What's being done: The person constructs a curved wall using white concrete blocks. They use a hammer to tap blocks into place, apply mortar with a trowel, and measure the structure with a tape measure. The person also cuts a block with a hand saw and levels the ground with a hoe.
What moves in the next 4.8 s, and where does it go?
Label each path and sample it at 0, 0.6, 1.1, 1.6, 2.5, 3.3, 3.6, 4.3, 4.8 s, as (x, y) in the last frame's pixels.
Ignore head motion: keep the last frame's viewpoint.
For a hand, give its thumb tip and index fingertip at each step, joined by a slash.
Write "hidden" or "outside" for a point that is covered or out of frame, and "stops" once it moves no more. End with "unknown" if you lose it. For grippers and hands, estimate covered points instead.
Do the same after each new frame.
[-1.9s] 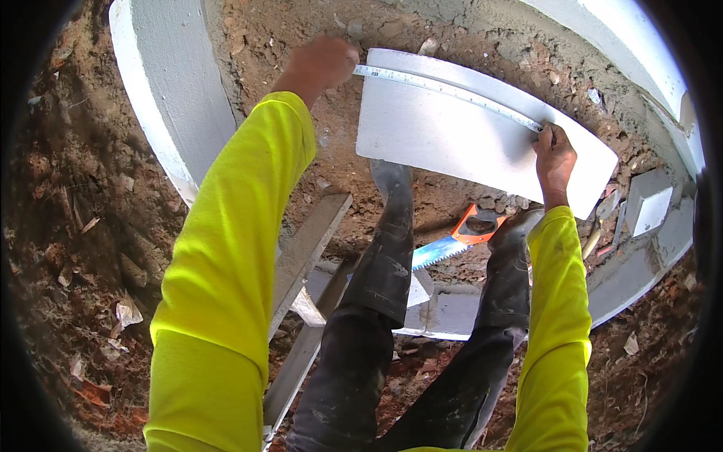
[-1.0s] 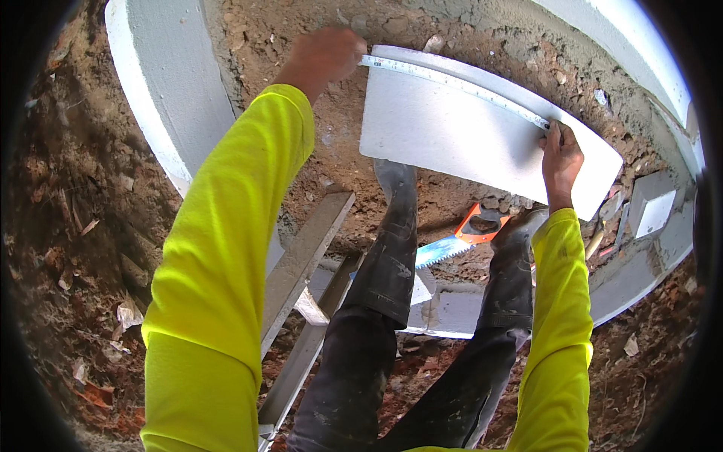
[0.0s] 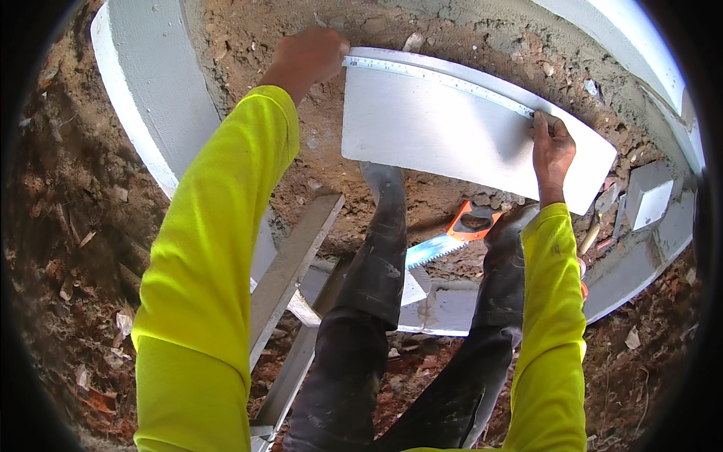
tape measure: (434, 76) (437, 74) (437, 73) (437, 73) (432, 101) (434, 108) (435, 106) (422, 149) (446, 256)
left hand: (335, 52)/(338, 52) (331, 50)/(341, 49) (331, 50)/(333, 51) (331, 53)/(330, 55) (334, 86)/(334, 84) (330, 90)/(326, 91) (330, 89)/(324, 90) (326, 126)/(326, 124) (346, 248)/(353, 222)
right hand: (538, 113)/(538, 115) (538, 107)/(538, 112) (537, 105)/(537, 110) (536, 105)/(536, 111) (528, 128)/(529, 132) (526, 134)/(526, 136) (527, 129)/(529, 130) (507, 172)/(507, 178) (520, 250)/(519, 252)

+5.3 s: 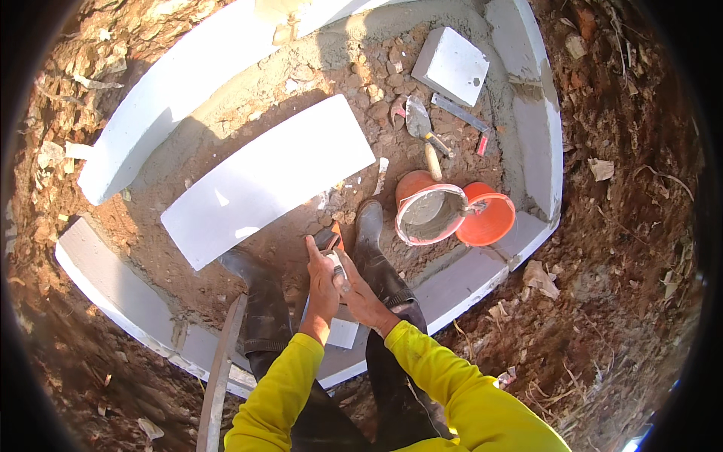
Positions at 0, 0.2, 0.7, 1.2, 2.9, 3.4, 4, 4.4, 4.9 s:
tape measure: (337, 271) (427, 165) (455, 72) (455, 72) (455, 72) (455, 72) (455, 72) (455, 72) hidden
hand saw with orange handle: (325, 242) (325, 242) (325, 242) (281, 268) (234, 308) (275, 261) (306, 236) (308, 232) (308, 228)
white concrete block: (230, 205) (230, 205) (230, 205) (230, 205) (230, 205) (232, 232) (246, 221) stops
left hand: (321, 255)/(313, 240) (372, 227)/(345, 206) (309, 286)/(299, 283) (261, 271)/(257, 265) (196, 252)/(175, 248) (236, 267)/(213, 265) (240, 172)/(228, 167) stops
right hand: (336, 271)/(339, 248) (430, 161)/(427, 156) (362, 208)/(360, 201) (335, 242)/(334, 228) (354, 323)/(360, 323) (359, 310)/(361, 308) (356, 288)/(359, 284) stops

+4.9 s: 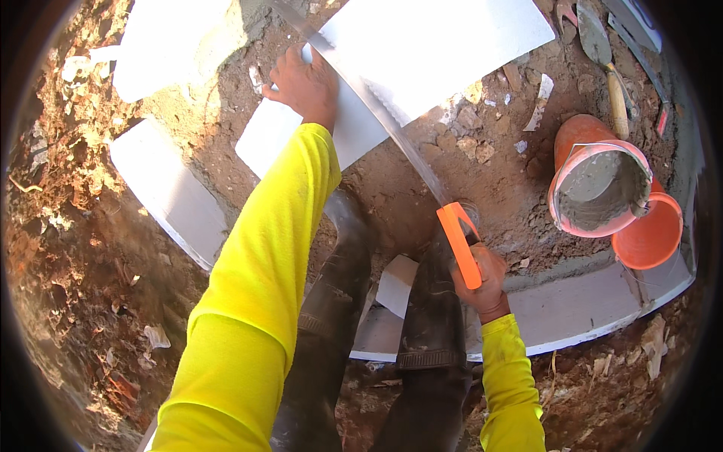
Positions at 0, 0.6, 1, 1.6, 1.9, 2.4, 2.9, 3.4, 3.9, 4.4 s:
hand saw with orange handle: (398, 136) (400, 132) (402, 137) (394, 121) (409, 142) (389, 109) (422, 169) (393, 120) (432, 185) (400, 127)
white concrete block: (322, 116) (321, 120) (322, 125) (329, 121) (325, 125) (323, 116) (317, 126) (328, 123) (324, 132) (333, 127)
left hand: (320, 49)/(305, 52) (319, 52)/(305, 53) (313, 55)/(301, 52) (315, 59)/(300, 53) (312, 56)/(296, 50) (315, 62)/(301, 57) (312, 61)/(298, 55) (314, 53)/(301, 48) (307, 62)/(296, 56) (308, 60)/(299, 54)
right hand: (458, 267)/(467, 263) (466, 261)/(473, 256) (462, 265)/(471, 260) (463, 254)/(467, 248) (467, 261)/(475, 257) (452, 243)/(464, 241) (462, 265)/(472, 262) (456, 240)/(462, 236) (471, 277)/(477, 273) (457, 231)/(465, 229)

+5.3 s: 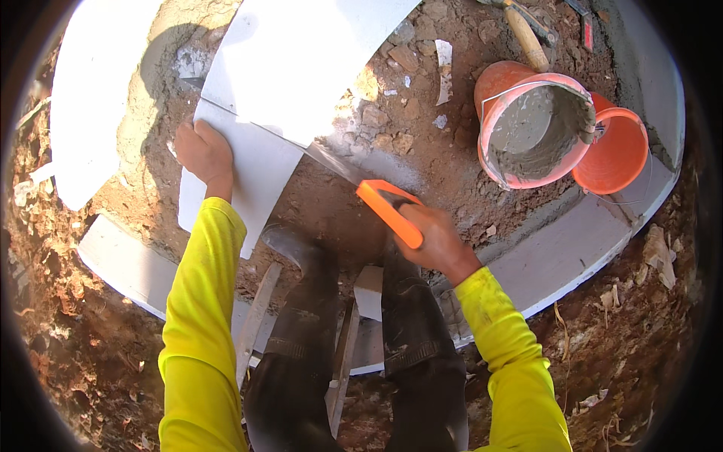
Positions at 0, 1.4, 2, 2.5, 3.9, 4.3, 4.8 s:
hand saw with orange handle: (332, 162) (376, 247) (317, 181) (306, 142) (380, 55) (310, 60) (310, 60)
white concrete block: (243, 177) (244, 241) (188, 189) (200, 168) (211, 183) (203, 194) (203, 188)
left hand: (198, 125)/(195, 125) (263, 263)/(211, 211) (217, 220)/(140, 175) (231, 230)/(147, 199) (226, 221)/(169, 194) (215, 221)/(176, 190) (221, 282)/(206, 273)
right hand: (406, 235)/(410, 230) (479, 402)/(483, 407) (425, 367)/(430, 365) (431, 310)/(438, 303) (457, 170)/(466, 169) (188, 267)/(141, 202) (235, 213)/(199, 199)

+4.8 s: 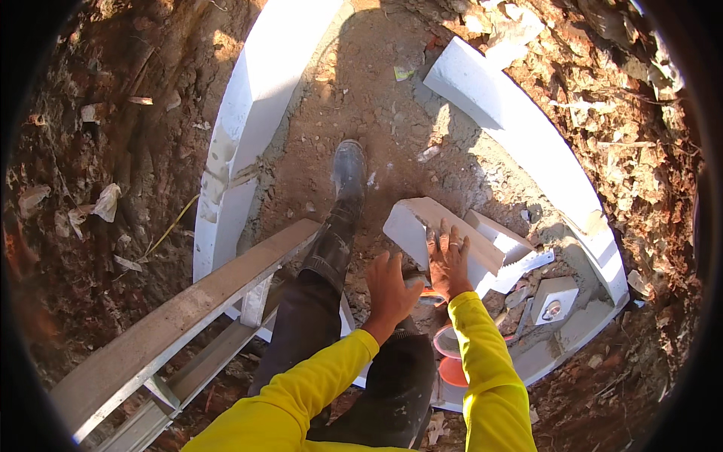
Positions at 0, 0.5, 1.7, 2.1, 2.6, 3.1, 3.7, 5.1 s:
white concrete block: (443, 240) (379, 159) (313, 3) (336, 18) (325, 16) (312, 68) (468, 230) (455, 262)
left hand: (415, 283)/(396, 252) (356, 210)/(334, 202) (349, 175)/(336, 172) (349, 175)/(337, 174) (348, 171)/(337, 172) (321, 192)/(311, 191) (364, 224)/(346, 203) (207, 419)/(143, 380)
right hand: (432, 263)/(433, 232) (425, 239)/(429, 160) (371, 26)/outside (379, 32)/outside (375, 38)/outside (357, 176)/(373, 105) (432, 241)/(468, 233) unknown

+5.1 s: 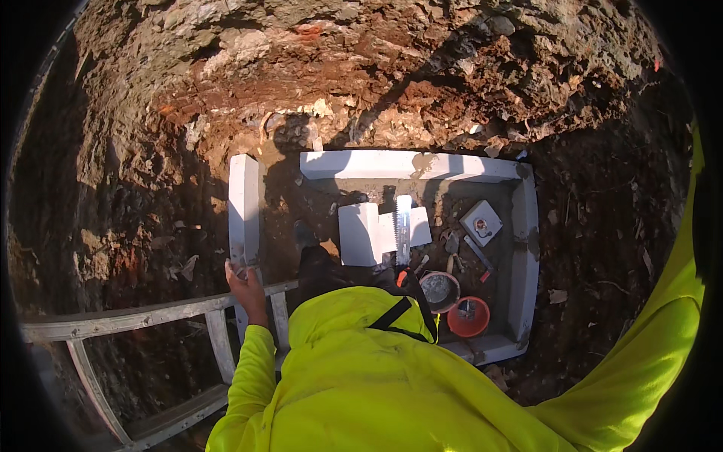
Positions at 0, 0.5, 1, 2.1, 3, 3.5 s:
left hand: (251, 270)/(229, 260) (259, 305)/(253, 298) (238, 256)/(236, 248) (275, 249)/(270, 243) (290, 294)/(280, 287) (304, 323)/(301, 318)

